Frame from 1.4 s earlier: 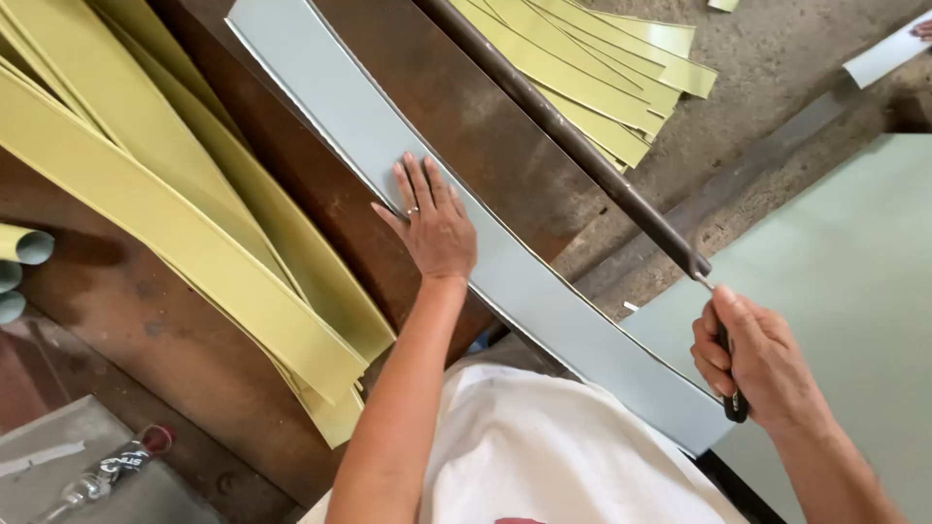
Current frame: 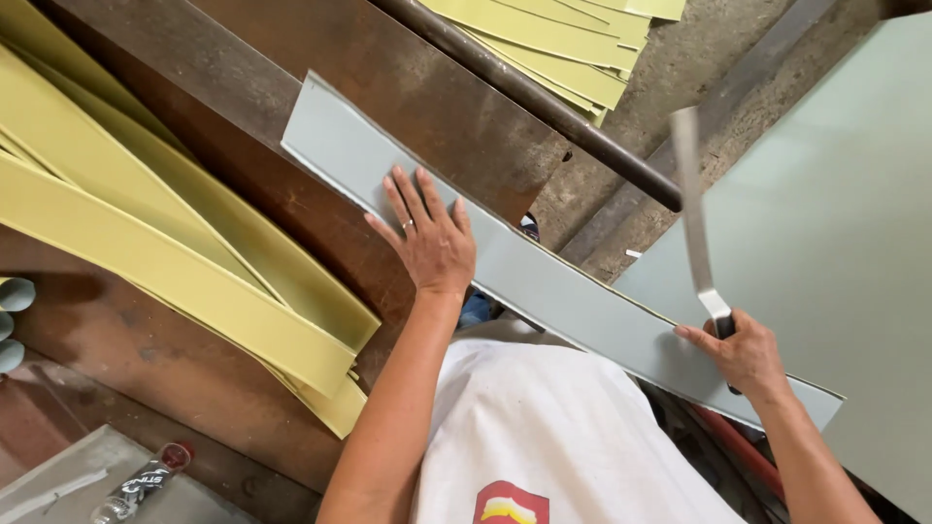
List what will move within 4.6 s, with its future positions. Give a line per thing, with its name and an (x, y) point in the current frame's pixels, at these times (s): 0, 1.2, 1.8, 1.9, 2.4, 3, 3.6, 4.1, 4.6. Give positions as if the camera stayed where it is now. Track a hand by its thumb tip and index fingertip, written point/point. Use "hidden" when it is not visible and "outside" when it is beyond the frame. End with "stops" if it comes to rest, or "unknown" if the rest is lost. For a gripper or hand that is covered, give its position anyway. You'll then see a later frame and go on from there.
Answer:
curved gray-blue sheet metal strip: (546, 285) (545, 287) (542, 282) (540, 283) (528, 279) (528, 286) (518, 281) stops
flat metal beater with black handle: (699, 255) (637, 269) (659, 171) (543, 269) (610, 230) (571, 156) (531, 188) (536, 147) (458, 206)
left hand: (458, 201)/(417, 169) (465, 207)/(432, 177) (413, 169)/(382, 139) (417, 171)/(386, 141) (418, 175)/(388, 148) (383, 161)/(348, 134) (385, 161)/(352, 138) (370, 160)/(345, 129) (372, 159)/(346, 128)
right hand: (688, 332)/(719, 344) (656, 313)/(665, 333) (679, 247)/(670, 291) (599, 316)/(633, 344) (624, 238)/(643, 288) (609, 230)/(617, 278) (566, 211)/(594, 264) (569, 180)/(583, 234) (502, 234)/(512, 254)

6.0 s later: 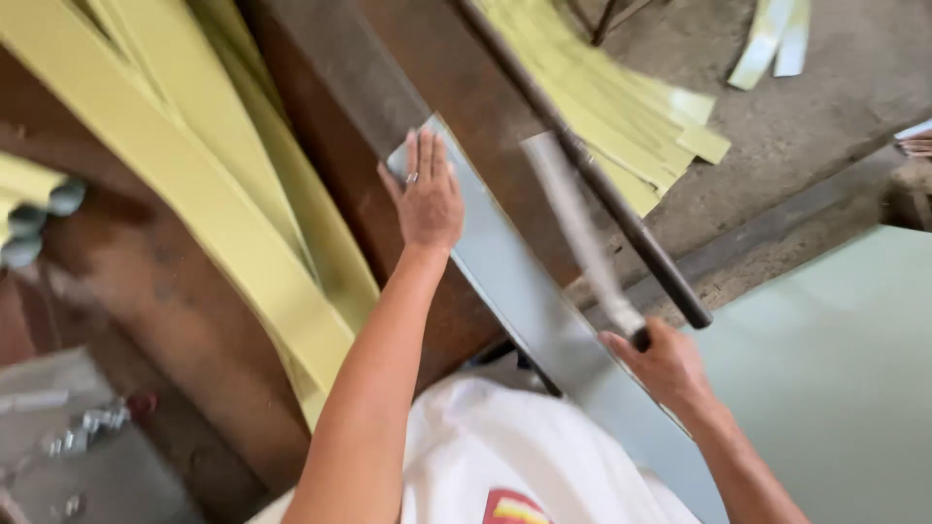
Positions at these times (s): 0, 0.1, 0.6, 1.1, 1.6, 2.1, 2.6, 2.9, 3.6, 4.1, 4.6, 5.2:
curved gray-blue sheet metal strip: (556, 335) (558, 339) (435, 191) (386, 122) (384, 139) (390, 128) (403, 130) (417, 137) (401, 135) (399, 131) (409, 138) (408, 133)
flat metal beater with black handle: (588, 250) (635, 282) (530, 117) (552, 294) (553, 295) (618, 278) (631, 266) (599, 265) (611, 293) (579, 297) (607, 276) (590, 273)
left hand: (450, 169)/(436, 138) (447, 169)/(434, 136) (544, 338)/(537, 324) (445, 232)/(444, 244) (444, 220)/(446, 239) (475, 222)/(447, 236) (469, 215)/(450, 227) (466, 216)/(447, 230) (460, 220)/(447, 234) (462, 224)/(448, 238) (469, 224)/(455, 235) (502, 264)/(485, 257)
right hand: (603, 340)/(644, 352) (620, 368)/(654, 368) (523, 216)/(547, 228) (589, 382)/(613, 387) (601, 386)/(627, 396) (647, 390)/(660, 420) (661, 385)/(661, 408) (644, 382)/(655, 393) (641, 408)/(661, 415) (618, 383)/(647, 402) (625, 399)/(650, 414) (612, 394)/(636, 403)

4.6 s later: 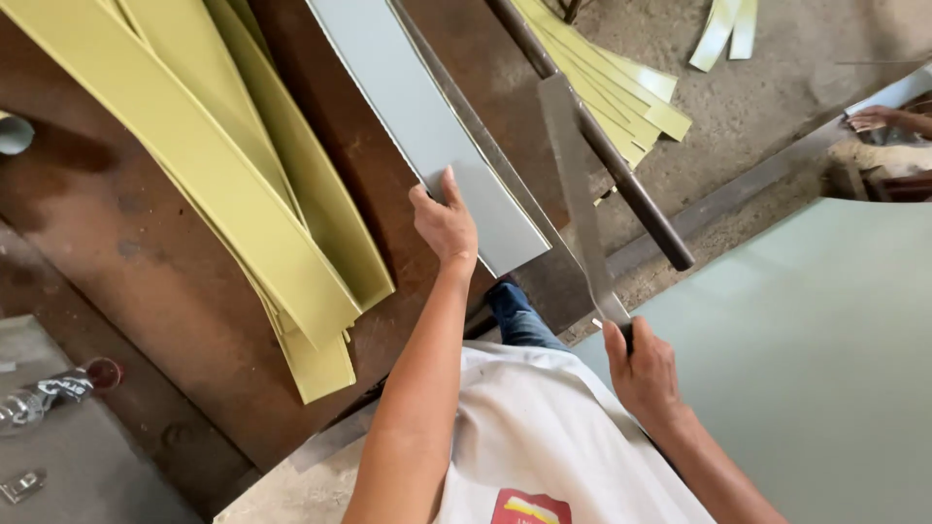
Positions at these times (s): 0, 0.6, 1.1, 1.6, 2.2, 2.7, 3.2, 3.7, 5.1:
curved gray-blue sheet metal strip: (392, 80) (392, 75) (393, 72) (403, 97) (423, 126) (425, 132) (435, 145) (459, 159) (489, 218)
flat metal beater with black handle: (581, 215) (568, 207) (543, 217) (559, 250) (630, 149) (531, 213) (553, 204) (518, 190) (508, 163)
left hand: (451, 169)/(435, 185) (484, 208)/(465, 207) (489, 212)/(469, 211) (511, 244)/(497, 239) (486, 207)/(427, 131) (489, 214)/(432, 140) (530, 256)/(472, 185) (472, 192)/(414, 111) (461, 181)/(396, 99)
right hand: (605, 327)/(627, 343) (596, 316)/(616, 328) (570, 299)/(596, 310) (598, 341)/(621, 359) (607, 289)/(607, 298) (572, 294)/(600, 312) (587, 299)/(608, 322) (561, 273)/(587, 289) (553, 251)/(581, 273)

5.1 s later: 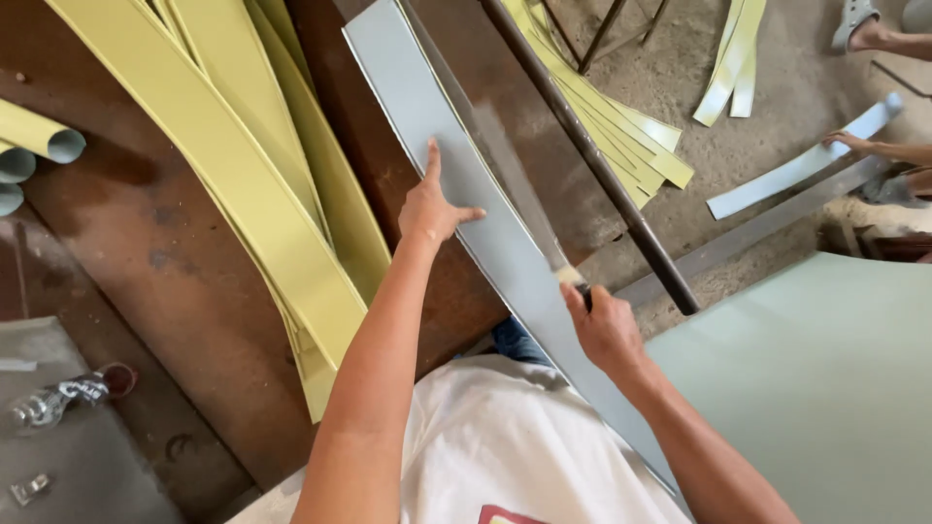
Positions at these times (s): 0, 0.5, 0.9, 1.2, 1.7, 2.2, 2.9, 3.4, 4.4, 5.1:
curved gray-blue sheet metal strip: (505, 255) (526, 290) (531, 292) (525, 280) (532, 296) (534, 284) (556, 320) (454, 273) (394, 62) (374, 52)
flat metal beater with black handle: (527, 204) (552, 246) (587, 155) (529, 154) (502, 195) (479, 100) (624, 276) (638, 93) (550, 247) (602, 300)
left hand: (481, 218)/(426, 138) (502, 255)/(448, 179) (467, 199)/(412, 118) (472, 202)/(418, 122) (460, 177)/(403, 94) (463, 183)/(403, 103) (474, 212)/(452, 106) (339, 316)/(315, 337) (477, 176)/(443, 151) (498, 220)/(485, 183)
right hand: (566, 290)/(592, 314) (581, 323)/(602, 346) (588, 284)/(601, 305) (558, 254)/(578, 278) (535, 276)/(560, 301) (502, 183)/(527, 204) (623, 344)/(638, 356) (672, 211)/(695, 216) (579, 317)/(589, 313) (625, 394)/(631, 411)

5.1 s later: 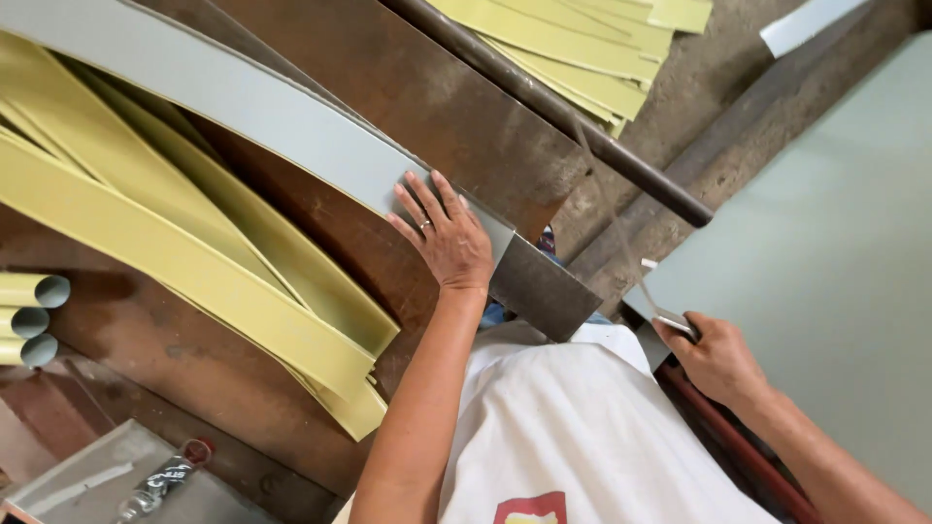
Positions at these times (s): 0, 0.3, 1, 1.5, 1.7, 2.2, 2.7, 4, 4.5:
curved gray-blue sheet metal strip: (248, 105) (255, 95) (268, 102) (288, 112) (298, 117) (324, 135) (326, 129) (332, 147) (340, 161)
flat metal beater with black handle: (617, 233) (642, 318) (558, 251) (559, 234) (540, 238) (551, 198) (540, 187) (557, 226) (548, 263)
left hand: (463, 203)/(432, 172) (462, 201)/(431, 171) (461, 201)/(422, 176) (479, 215)/(446, 189) (483, 215)/(449, 187) (449, 192)/(415, 168) (461, 192)/(426, 169) (476, 228)/(445, 199) (494, 248)/(460, 219)
right hand: (662, 334)/(676, 345) (667, 342)/(670, 352) (636, 308)/(651, 306) (645, 290)/(660, 291) (631, 282)/(640, 285) (617, 255)/(634, 255) (613, 262)/(634, 263) (627, 301)/(631, 328) (603, 357)/(634, 365)

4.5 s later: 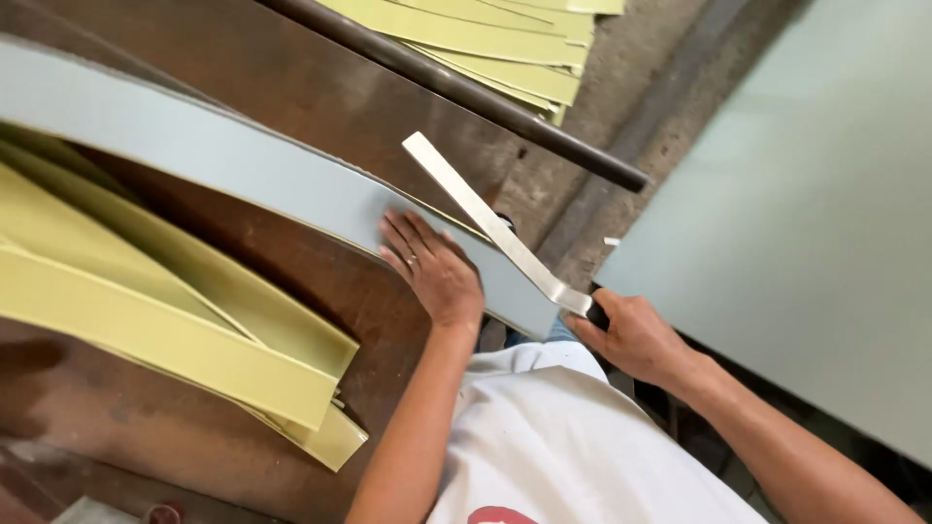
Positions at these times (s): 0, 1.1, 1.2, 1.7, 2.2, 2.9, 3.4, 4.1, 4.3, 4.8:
curved gray-blue sheet metal strip: (269, 172) (332, 175) (341, 177) (344, 179) (338, 169) (359, 174) (339, 160) (356, 165) (360, 163) (413, 196)
flat metal beater with black handle: (502, 237) (537, 246) (589, 222) (557, 127) (521, 222) (472, 163) (486, 168) (512, 161) (462, 164) (558, 142)
left hand: (445, 232)/(405, 209) (530, 270)/(433, 204) (534, 271)/(437, 203) (532, 273)/(435, 203) (535, 268)/(439, 200) (512, 248)/(424, 183) (472, 235)/(365, 161) (475, 233)/(370, 159) (477, 234)/(371, 160) (484, 220)/(367, 163)
right hand: (571, 320)/(605, 323) (625, 290)/(629, 303) (642, 270)/(647, 293) (626, 188)/(638, 231) (603, 217)/(612, 238) (555, 182)/(562, 195) (572, 184)/(582, 211) (546, 151)/(561, 180) (544, 171)/(557, 196) (621, 183)/(634, 217)

